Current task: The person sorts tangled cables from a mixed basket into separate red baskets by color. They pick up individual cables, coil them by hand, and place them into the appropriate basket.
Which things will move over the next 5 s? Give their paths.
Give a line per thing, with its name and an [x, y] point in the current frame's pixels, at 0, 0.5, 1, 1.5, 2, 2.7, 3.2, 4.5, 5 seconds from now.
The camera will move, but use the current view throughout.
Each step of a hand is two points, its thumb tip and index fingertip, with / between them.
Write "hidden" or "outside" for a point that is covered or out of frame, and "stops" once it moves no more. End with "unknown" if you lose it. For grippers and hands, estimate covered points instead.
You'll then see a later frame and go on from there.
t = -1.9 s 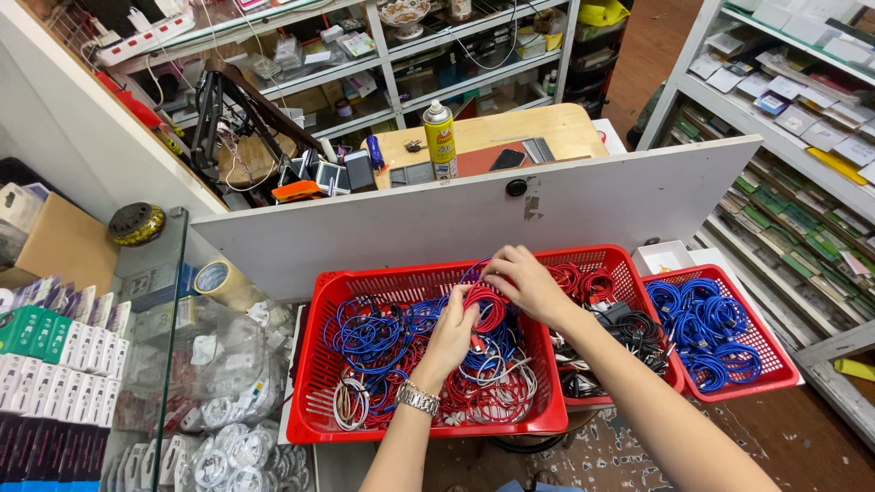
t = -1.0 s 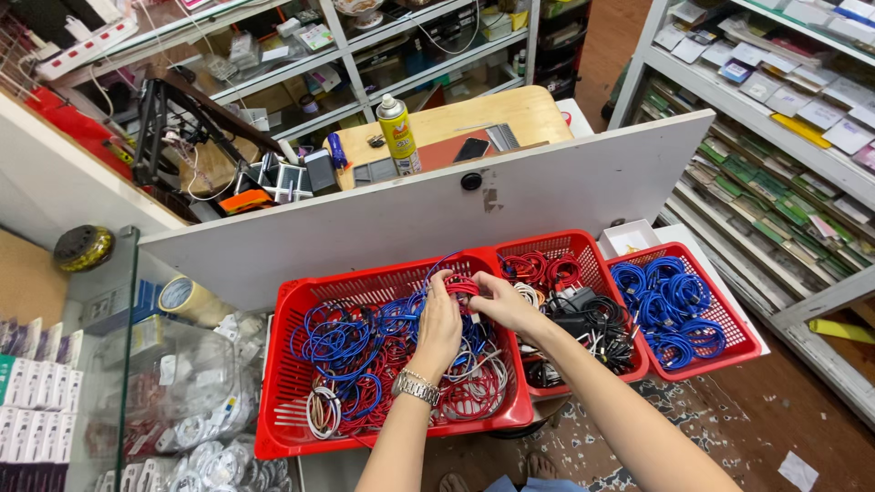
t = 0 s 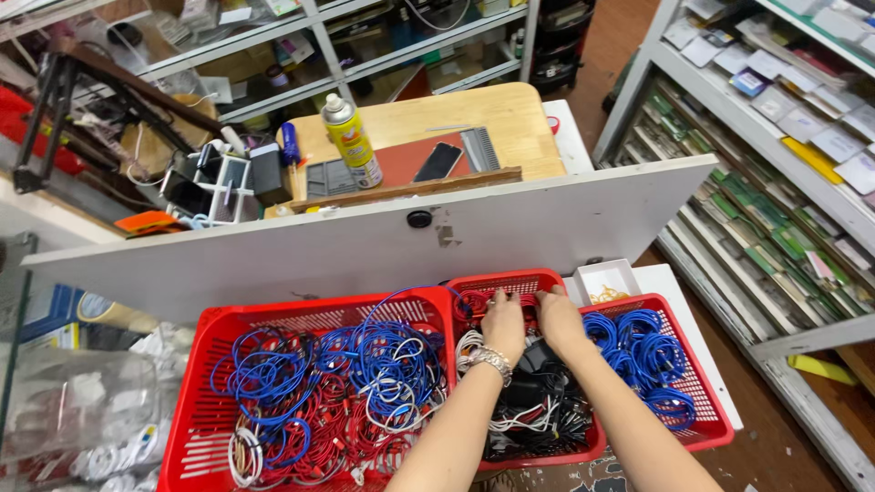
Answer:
blue cable: [390, 306] [408, 291] [357, 302] [331, 345] [304, 328] [291, 296] [355, 340] [295, 315] [327, 315]
left hand: [513, 313]/[513, 295] [392, 312]/[394, 308] [306, 361]/[324, 368] [244, 384]/[263, 386] [298, 363]/[300, 358] [198, 340]/[217, 309] [310, 378]/[307, 382] [201, 346]/[218, 332] [260, 339]/[285, 349]
right hand: [539, 307]/[538, 297] [436, 310]/[437, 302] [361, 281]/[350, 279] [328, 338]/[349, 320] [253, 341]/[265, 339] [259, 379]/[255, 380] [315, 334]/[324, 334] [329, 343]/[340, 359] [334, 353]/[338, 344]

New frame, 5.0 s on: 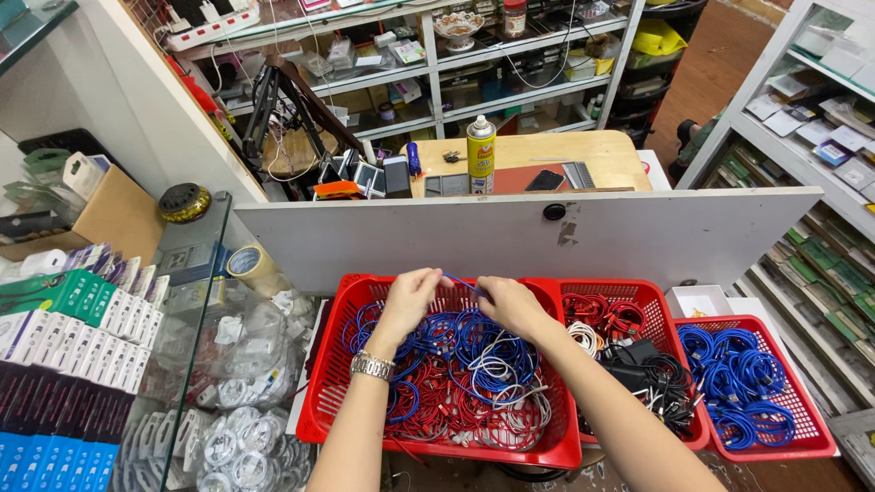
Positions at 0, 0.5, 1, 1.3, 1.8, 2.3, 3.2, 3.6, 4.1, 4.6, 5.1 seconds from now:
blue cable: [461, 283] [447, 287] [457, 289] [450, 301] [416, 275] [401, 310] [396, 283] [440, 314] [407, 322] [407, 306] [431, 340]
left hand: [442, 274]/[453, 288] [396, 282]/[409, 291] [433, 307]/[430, 324] [440, 301]/[444, 315] [390, 292]/[407, 297] [389, 288]/[404, 291] [419, 302]/[408, 299] [427, 312]/[428, 333] [409, 317]/[409, 335] [405, 270]/[413, 274] [427, 329]/[422, 350]
right hand: [483, 301]/[484, 296] [490, 301]/[489, 304] [491, 293]/[488, 293] [461, 302]/[462, 302] [482, 286]/[479, 288] [438, 325]/[429, 335] [487, 305]/[480, 316] [517, 270]/[510, 278] [469, 320]/[463, 324] [449, 349]/[449, 366] [501, 317]/[503, 314]

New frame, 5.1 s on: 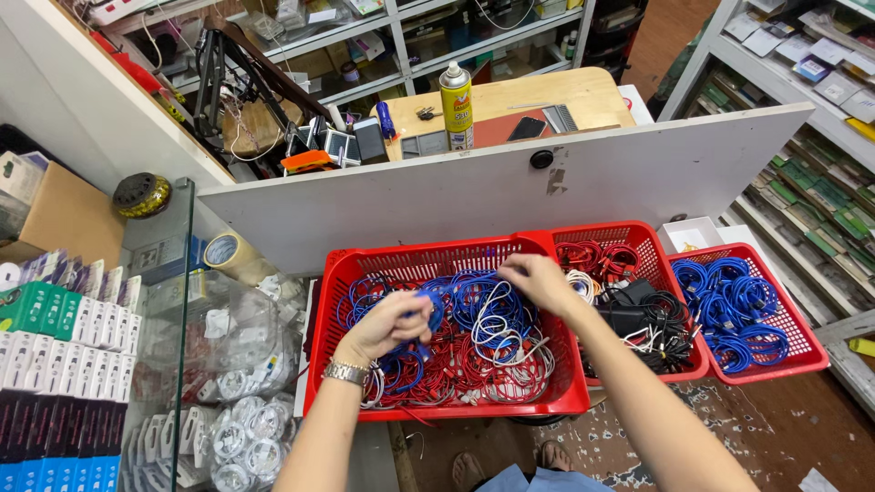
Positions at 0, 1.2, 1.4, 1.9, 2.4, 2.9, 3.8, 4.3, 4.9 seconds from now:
blue cable: [431, 303] [468, 287] [480, 287] [521, 303] [556, 293] [687, 307] [737, 342] hidden hidden
white cable: [498, 325] [498, 325] [498, 325] [498, 325] [498, 325] [498, 325] [498, 325] [498, 325] [485, 342]
left hand: [426, 293]/[422, 314] [462, 282]/[462, 286] [469, 282]/[475, 282] [513, 298]/[521, 297] [551, 282]/[547, 282] [676, 296]/[671, 288] [728, 337]/[725, 335] [603, 267]/[607, 264] [451, 313]/[450, 310]
right hand: [500, 273]/[501, 270] [492, 284]/[481, 270] [516, 276]/[511, 268] [538, 288]/[528, 288] [566, 287]/[546, 297] [700, 306]/[687, 289] [746, 342]/[730, 328] [627, 268]/[621, 263] [474, 329]/[476, 322]

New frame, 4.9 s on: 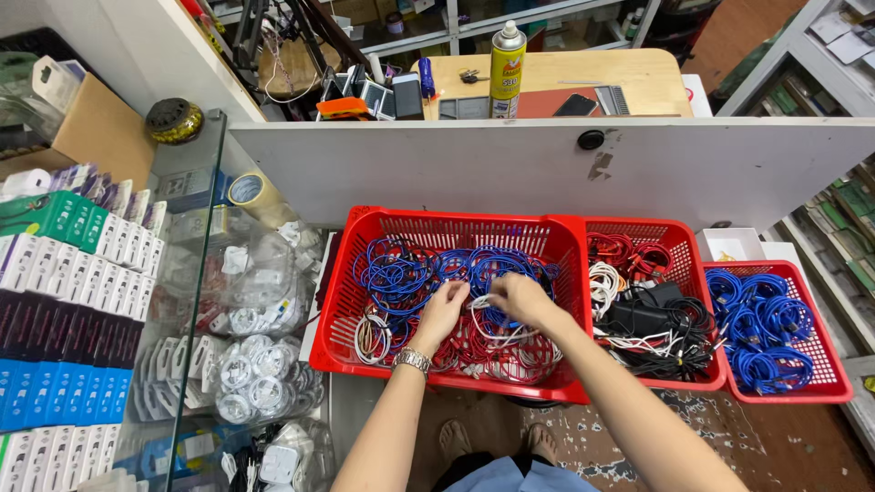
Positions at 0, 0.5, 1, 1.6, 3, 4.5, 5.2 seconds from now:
white cable: [498, 318] [473, 248] [503, 229] [543, 232] [451, 266] [450, 261] [458, 264]
left hand: [468, 284]/[467, 282] [420, 266]/[426, 252] [346, 270]/[353, 262] [521, 248]/[531, 263] [434, 248]/[449, 270] [432, 261]/[431, 280] [457, 246]/[464, 272]
right hand: [489, 304]/[492, 297] [530, 185]/[523, 190] [676, 174]/[663, 178] [572, 169]/[562, 162] [470, 236]/[466, 243] [525, 255]/[523, 271] [506, 246]/[495, 250]

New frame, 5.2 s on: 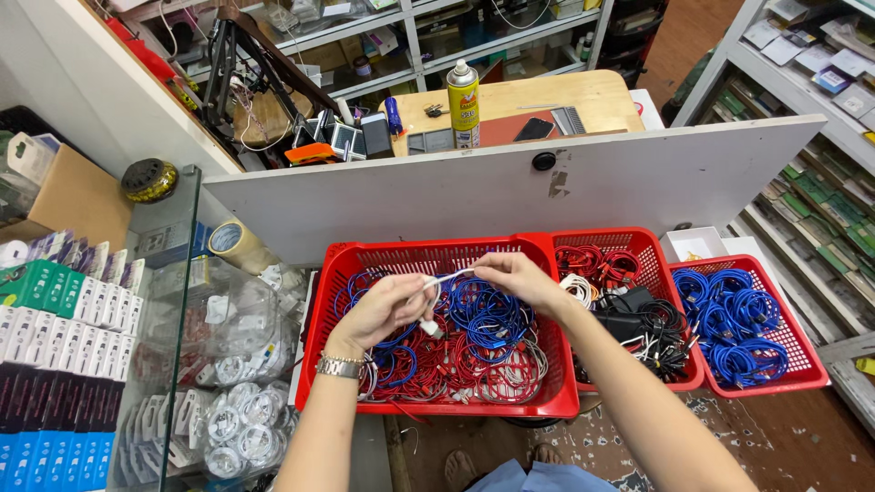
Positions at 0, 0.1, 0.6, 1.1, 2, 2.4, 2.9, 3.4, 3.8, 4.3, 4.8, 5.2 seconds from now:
white cable: [432, 292] [433, 270] [453, 293] [461, 281] [471, 268] [466, 262] [468, 260] [497, 265] [574, 284] [576, 296] [570, 294] [582, 292]
left hand: [425, 276]/[434, 300] [410, 250]/[428, 263] [439, 278]/[452, 291] [452, 277]/[456, 277] [461, 270]/[458, 266] [458, 262]/[454, 260] [455, 257]/[458, 258] [488, 275]/[487, 269] [555, 290]/[546, 276] [566, 288]/[567, 285] [572, 288]/[574, 286] [476, 292]/[480, 288]
right hand: [475, 272]/[466, 276] [458, 292]/[448, 297] [466, 269]/[456, 270] [469, 273]/[459, 261] [500, 273]/[500, 254] [493, 282]/[486, 268] [497, 280]/[503, 269] [502, 278]/[518, 264] [583, 283]/[586, 282] [595, 289]/[595, 279] [589, 291]/[595, 275] [499, 288]/[499, 276]

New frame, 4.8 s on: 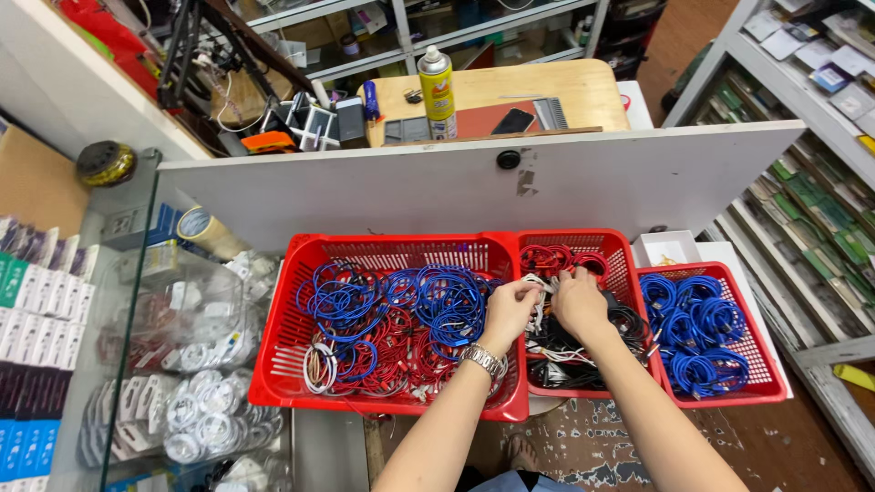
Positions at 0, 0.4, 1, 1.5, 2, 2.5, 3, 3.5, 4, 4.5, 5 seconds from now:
red cable: hidden hidden [379, 340] [389, 313] [410, 346] [425, 254] [422, 260] [394, 257] [421, 271] [403, 263] [351, 245]
left hand: [537, 290]/[540, 287] [441, 290]/[446, 285] [344, 319]/[354, 317] [374, 319]/[381, 316] [399, 321]/[406, 319] [412, 279]/[427, 291] [392, 255]/[411, 273] [362, 243]/[382, 255] [390, 270]/[405, 284] [367, 245]/[386, 256] [306, 244]/[312, 240]
right hand: [558, 292]/[565, 275] [461, 288]/[463, 275] [373, 342]/[390, 339] [391, 322]/[399, 320] [411, 366]/[424, 362] [433, 222]/[440, 242] [419, 264]/[420, 267] [401, 276]/[391, 253] [406, 278]/[392, 272] [383, 296]/[383, 307] [432, 264]/[439, 262]

